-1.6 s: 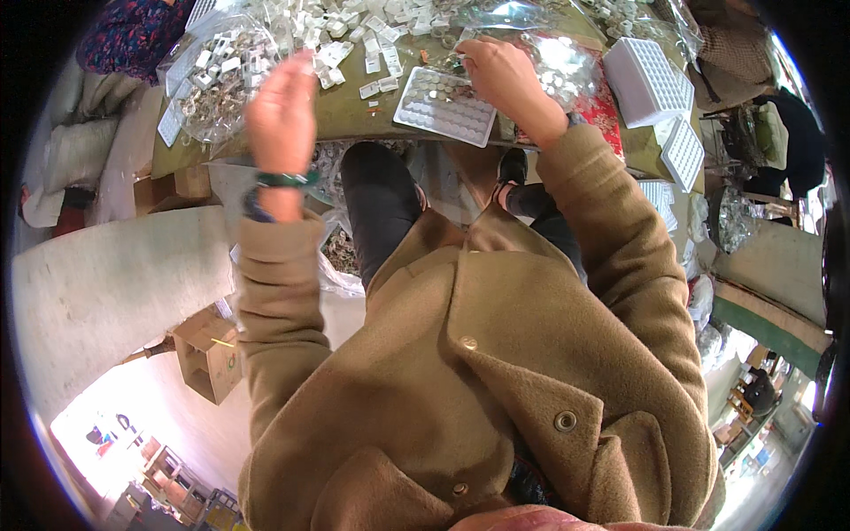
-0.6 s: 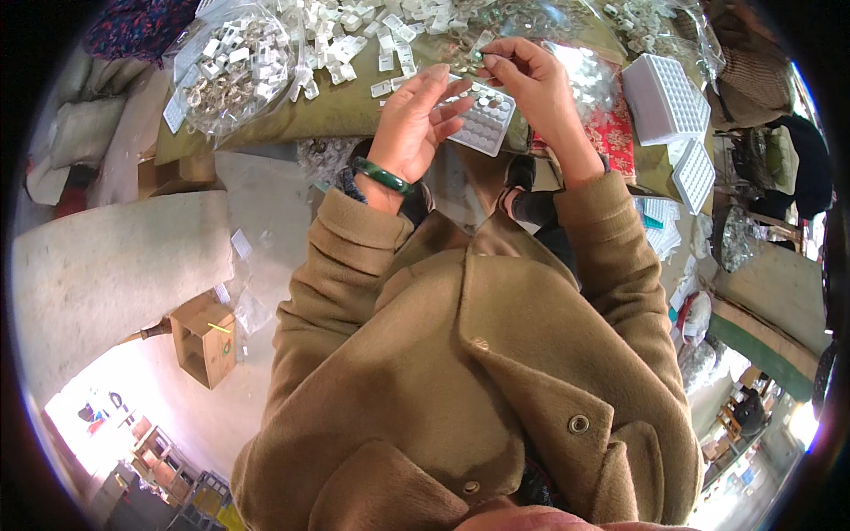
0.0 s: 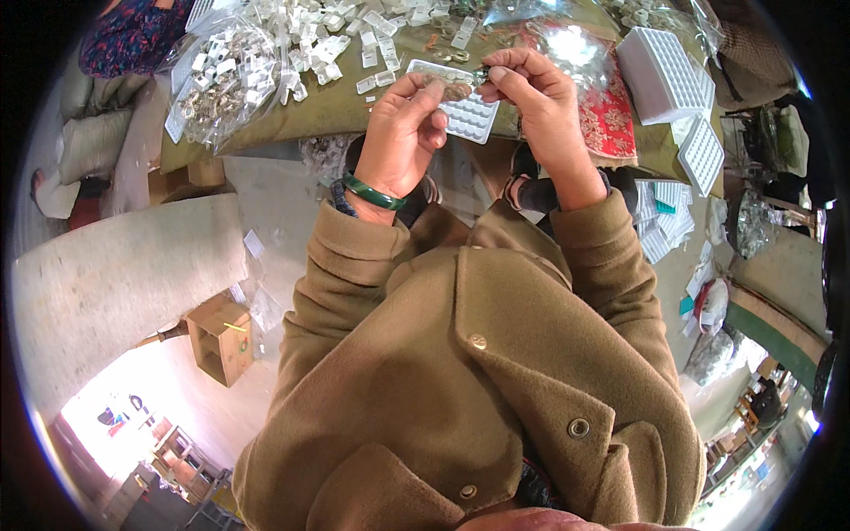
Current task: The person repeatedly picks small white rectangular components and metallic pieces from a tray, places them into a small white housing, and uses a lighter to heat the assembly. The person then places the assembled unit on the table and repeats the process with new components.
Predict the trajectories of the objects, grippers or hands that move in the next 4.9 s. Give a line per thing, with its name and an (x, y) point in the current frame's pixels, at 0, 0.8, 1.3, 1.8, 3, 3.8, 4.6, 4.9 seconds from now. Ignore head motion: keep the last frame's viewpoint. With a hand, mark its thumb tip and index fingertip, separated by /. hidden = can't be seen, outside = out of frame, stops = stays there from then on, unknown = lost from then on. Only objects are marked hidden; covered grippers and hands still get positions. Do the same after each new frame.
white plastic battery housing: hidden hidden hidden hidden (397, 81) (447, 99) (468, 99) (446, 107)
LED wire string with green circuit board: (470, 81) (489, 108) (487, 108) (492, 107) (471, 107) (466, 142) (469, 147) (463, 155)
left hand: (433, 79)/(442, 79) (468, 124)/(484, 112) (483, 121)/(482, 117) (480, 123)/(478, 117) (390, 86)/(393, 79) (448, 127)/(445, 107) (458, 127)/(455, 107) (447, 120)/(450, 117)
right hand: (494, 72)/(483, 62) (503, 100)/(498, 86) (495, 108)/(489, 90) (498, 112)/(497, 106) (468, 108)/(470, 111) (476, 122)/(467, 124) (469, 126)/(467, 128) (464, 141)/(458, 122)

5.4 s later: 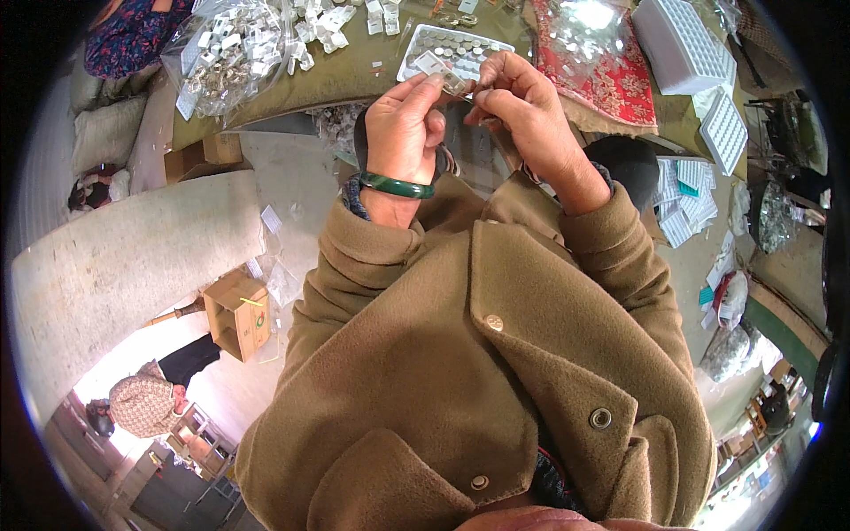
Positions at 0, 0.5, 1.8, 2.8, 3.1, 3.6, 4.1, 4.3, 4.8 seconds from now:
LED wire string with green circuit board: (471, 97) (466, 109) (472, 117) hidden hidden hidden hidden hidden hidden
left hand: (434, 78)/(444, 68) (420, 82)/(438, 77) (448, 93)/(456, 92) (453, 98)/(464, 90) (449, 98)/(459, 89) (441, 87)/(450, 82) (431, 84)/(442, 83) (438, 88)/(448, 84) (448, 90)/(460, 86)
right hand: (479, 97)/(477, 85) (467, 95)/(471, 84) (497, 61)/(496, 53) (463, 89)/(468, 80) (472, 99)/(467, 92) (466, 74)/(469, 66) (482, 55)/(483, 48) (481, 51)/(484, 43) (473, 72)/(473, 56)

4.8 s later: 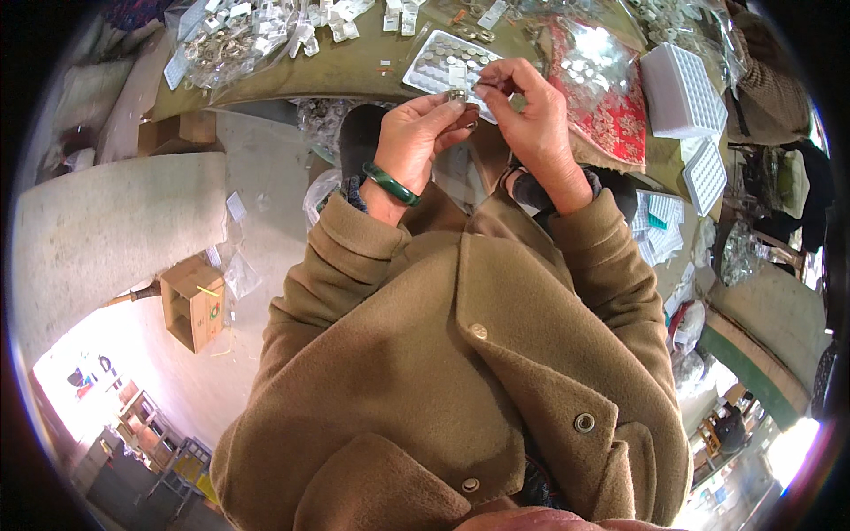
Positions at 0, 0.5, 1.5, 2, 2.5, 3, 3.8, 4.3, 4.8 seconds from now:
white plastic battery housing: (457, 82) (464, 95) (478, 108) (486, 119) (517, 154) (532, 149) (516, 125) (510, 124) (500, 122)
LED wire string with green circuit board: hidden hidden (478, 150) (490, 161) (502, 172) (513, 183) (486, 162) (482, 164) hidden
left hand: (455, 102)/(466, 99) (464, 111)/(469, 96) (453, 110)/(472, 108) (466, 111)/(480, 131) (505, 142)/(510, 161) (532, 151)/(543, 158) (507, 118)/(522, 130) (496, 111)/(510, 129) (488, 116)/(495, 129)
right hand: (484, 88)/(488, 72) (482, 107)/(480, 97) (484, 95)/(462, 96) (485, 138)/(482, 101) (516, 164)/(514, 137) (603, 130)/(606, 121) (555, 123)/(542, 104) (532, 127)/(533, 120) (515, 120)/(510, 113)

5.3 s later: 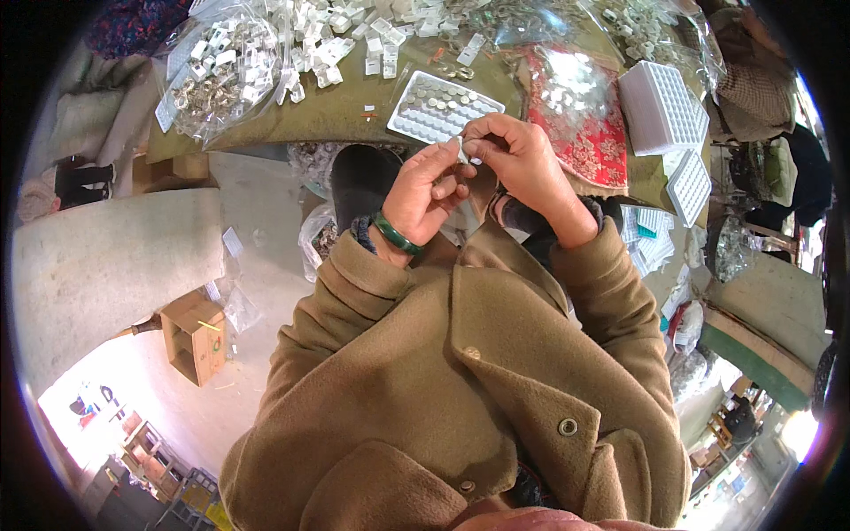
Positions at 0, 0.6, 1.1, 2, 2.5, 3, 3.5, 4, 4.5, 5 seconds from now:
white plastic battery housing: (462, 151) (425, 137) hidden hidden hidden hidden hidden hidden hidden hidden
LED wire string with green circuit board: hidden (426, 170) (404, 174) hidden hidden hidden hidden hidden hidden hidden
LED wire string with green circuit board: hidden hidden (443, 94) (470, 138) (477, 142) (492, 135) (485, 150) (459, 152) (468, 161) (462, 164)
white plastic battery housing: hidden hidden hidden hidden hidden hidden hidden (341, 63) (452, 110) (468, 113)
left hand: (449, 144)/(460, 153) (415, 126)/(435, 127) (386, 114)/(399, 98) (456, 154)/(456, 151) (463, 161)/(463, 151) (426, 116)/(430, 99) (365, 51)/(347, 48) (341, 56)/(337, 53) (442, 138)/(450, 123) (456, 138)/(456, 110)
right hand: (469, 147)/(468, 141) (437, 57)/(449, 46) (450, 80)/(443, 65) (473, 153)/(475, 152) (481, 149)/(483, 145) (498, 135)/(501, 135) (485, 142)/(490, 144) (462, 141)/(463, 143) (483, 140)/(477, 141) (473, 147)/(469, 147)

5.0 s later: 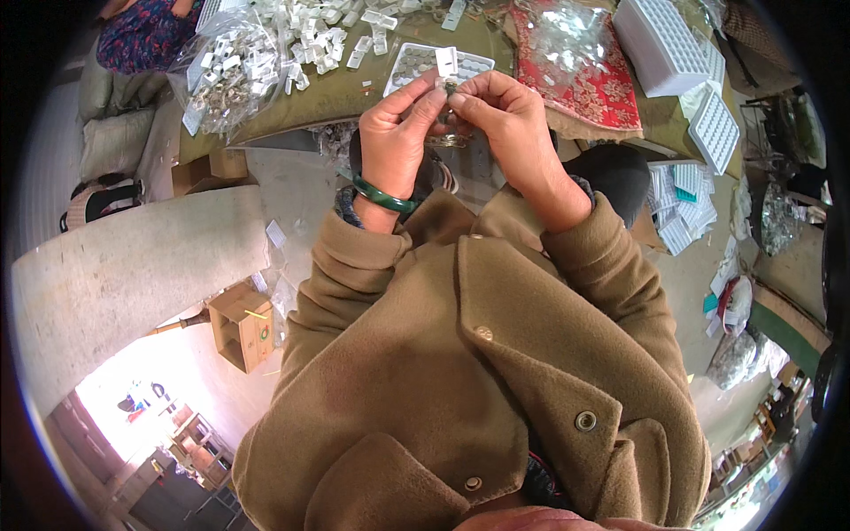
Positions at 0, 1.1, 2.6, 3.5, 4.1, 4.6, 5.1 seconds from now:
white plastic battery housing: (446, 68) (426, 90) (420, 99) (416, 91) (415, 95) (412, 97) (411, 90)
left hand: (439, 93)/(437, 68) (422, 97)/(432, 87) (421, 116)/(430, 108) (413, 106)/(423, 100) (415, 116)/(424, 103) (410, 103)/(422, 105) (413, 108)/(425, 100)
right hand: (457, 99)/(455, 100) (465, 108)/(462, 91) (452, 68)/(449, 63) (449, 72)/(453, 63) (432, 111)/(426, 104) (445, 61)/(442, 56) (435, 87)/(434, 80)

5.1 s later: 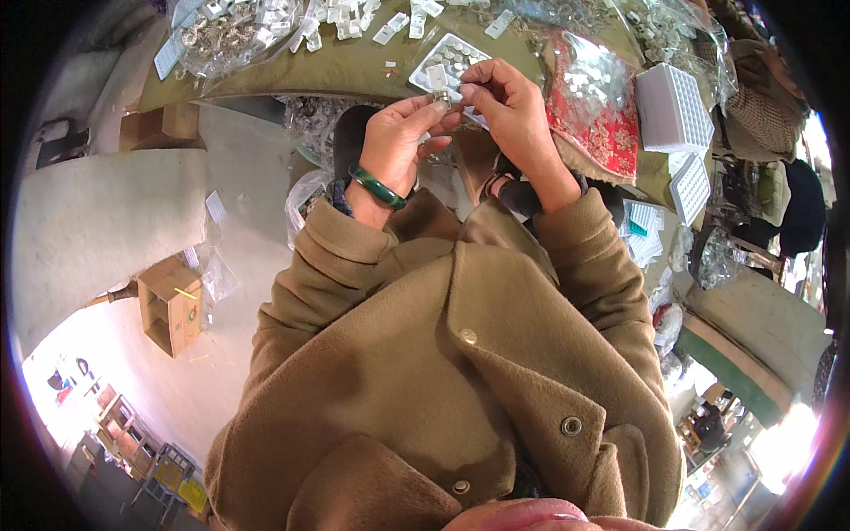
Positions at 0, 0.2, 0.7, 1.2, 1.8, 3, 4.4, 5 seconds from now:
LED wire string with green circuit board: hidden hidden hidden hidden (473, 157) (531, 169) (499, 190) (509, 174)
white plastic battery housing: (440, 85) (456, 96) (460, 96) (471, 119) (483, 117) (515, 170) (526, 156) (544, 136)
left hand: (438, 105)/(448, 99) (450, 112)/(460, 107) (454, 118)/(455, 101) (458, 115)/(470, 117) (460, 117)/(476, 123) (510, 168)/(522, 166) (526, 155)/(532, 164) (532, 124)/(547, 140)
right hand: (465, 90)/(464, 82) (467, 100)/(472, 88) (469, 110)/(473, 96) (466, 95)/(456, 113) (485, 106)/(470, 121) (534, 177)/(533, 147) (608, 134)/(610, 133) (616, 138)/(609, 134)

